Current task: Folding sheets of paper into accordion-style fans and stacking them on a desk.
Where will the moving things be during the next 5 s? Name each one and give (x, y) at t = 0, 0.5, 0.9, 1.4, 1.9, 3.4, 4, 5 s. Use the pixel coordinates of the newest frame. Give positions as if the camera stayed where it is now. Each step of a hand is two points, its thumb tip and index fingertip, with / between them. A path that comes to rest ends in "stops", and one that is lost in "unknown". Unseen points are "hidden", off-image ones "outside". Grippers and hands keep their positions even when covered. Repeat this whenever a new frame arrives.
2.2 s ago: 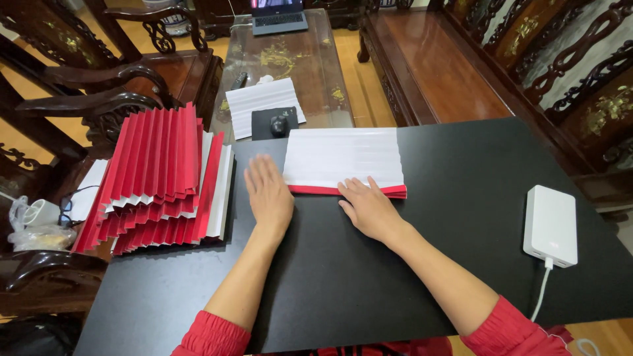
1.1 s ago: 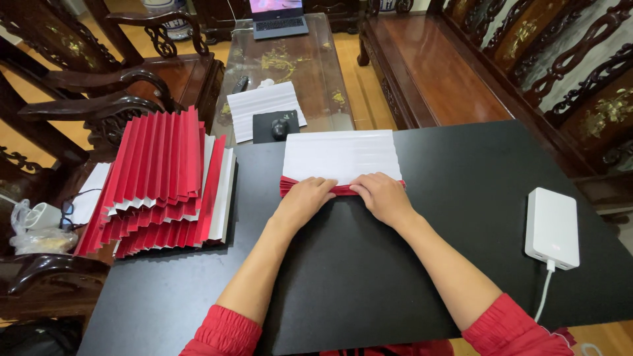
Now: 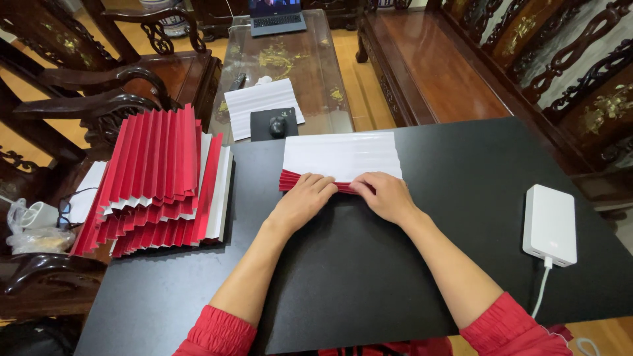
red and white pleated paper sheet: (341, 162) (339, 159) (340, 153) (333, 139) (326, 120) (339, 175) (341, 171) (340, 163)
left hand: (328, 195)/(333, 192) (321, 183)/(323, 180) (304, 171)/(309, 168) (315, 164)/(280, 152) (311, 179)/(320, 151) (343, 206)/(347, 202) (338, 201)/(334, 200) (328, 200)/(328, 191)
right hand: (352, 184)/(353, 185) (354, 185)/(350, 181) (372, 170)/(362, 167) (368, 168)/(356, 162) (327, 213)/(326, 213) (334, 174)/(329, 168) (355, 200)/(355, 197) (363, 187)/(352, 186)

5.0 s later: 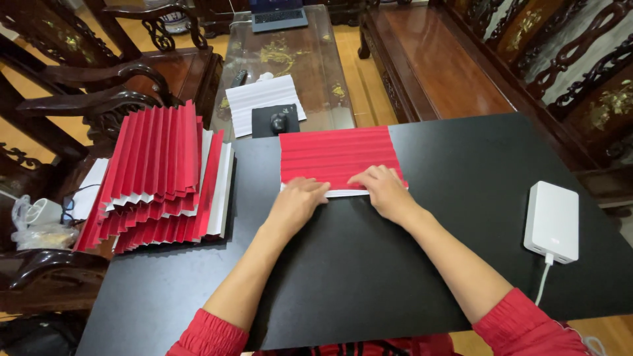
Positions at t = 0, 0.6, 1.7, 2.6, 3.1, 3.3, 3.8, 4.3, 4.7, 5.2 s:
red and white pleated paper sheet: (341, 161) (344, 159) (344, 159) (339, 161) (344, 164) (349, 163) (343, 167) (324, 162) (342, 161) (318, 133)
left hand: (329, 198)/(330, 189) (334, 202)/(335, 182) (337, 196)/(338, 181) (334, 193)/(338, 187) (338, 190)/(341, 188) (316, 180)/(318, 181) (339, 190)/(342, 177) (318, 181)/(321, 180) (342, 176)/(345, 166) (328, 179)/(322, 172)
right hand: (365, 185)/(354, 184) (339, 205)/(340, 180) (367, 201)/(399, 183) (351, 191)/(347, 181) (352, 192)/(348, 184) (355, 188)/(353, 183) (350, 190)/(343, 189) (410, 159)/(396, 142) (363, 179)/(352, 171) (327, 204)/(328, 184)

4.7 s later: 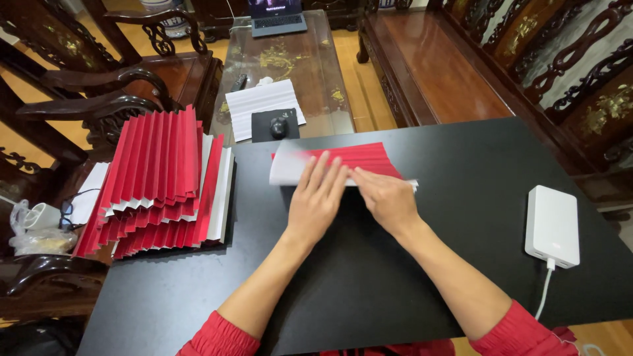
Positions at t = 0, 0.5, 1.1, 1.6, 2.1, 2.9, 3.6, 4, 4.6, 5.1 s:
red and white pleated paper sheet: (341, 165) (317, 138) (344, 173) (346, 171) (347, 174) (342, 168) stops
left hand: (341, 181)/(345, 171) (328, 183)/(321, 177) (346, 201)/(349, 196) (331, 202)/(329, 195) (323, 201)/(320, 201) (325, 187)/(318, 190) (260, 170)/(259, 155) (342, 202)/(342, 199) (338, 203)/(334, 196) (335, 199)/(338, 194)
right hand: (362, 183)/(351, 175) (327, 209)/(328, 188) (354, 200)/(345, 187) (359, 201)/(361, 194) (364, 199)/(364, 201) (337, 214)/(342, 188) (341, 209)/(343, 188) (341, 208)/(343, 187) (376, 203)/(410, 155) (352, 196)/(350, 190)

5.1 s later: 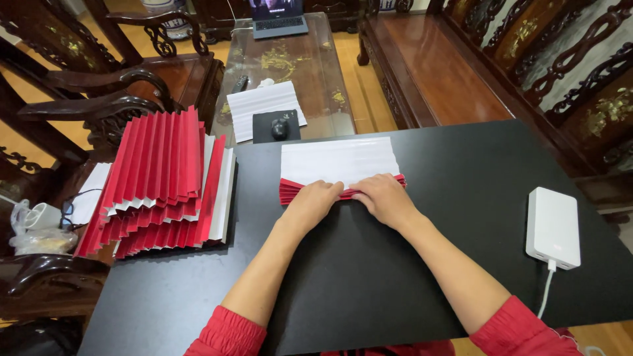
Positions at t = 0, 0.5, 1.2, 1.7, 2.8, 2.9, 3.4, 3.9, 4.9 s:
red and white pleated paper sheet: (340, 170) (341, 173) (338, 171) (334, 177) (331, 189) (331, 189) (353, 181) (357, 179) (319, 130)
left hand: (336, 200)/(338, 194) (339, 203)/(343, 194) (332, 203)/(343, 197) (327, 221)/(334, 201) (331, 223)/(326, 212) (332, 224)/(327, 212) (347, 204)/(349, 199) (348, 200)/(351, 197) (325, 193)/(319, 151)
right hand: (353, 196)/(350, 190) (357, 195)/(354, 192) (349, 201)/(349, 198) (351, 204)/(348, 201) (342, 218)/(343, 211) (343, 216)/(341, 208) (360, 201)/(351, 202) (363, 199)/(357, 196) (331, 211)/(333, 197)

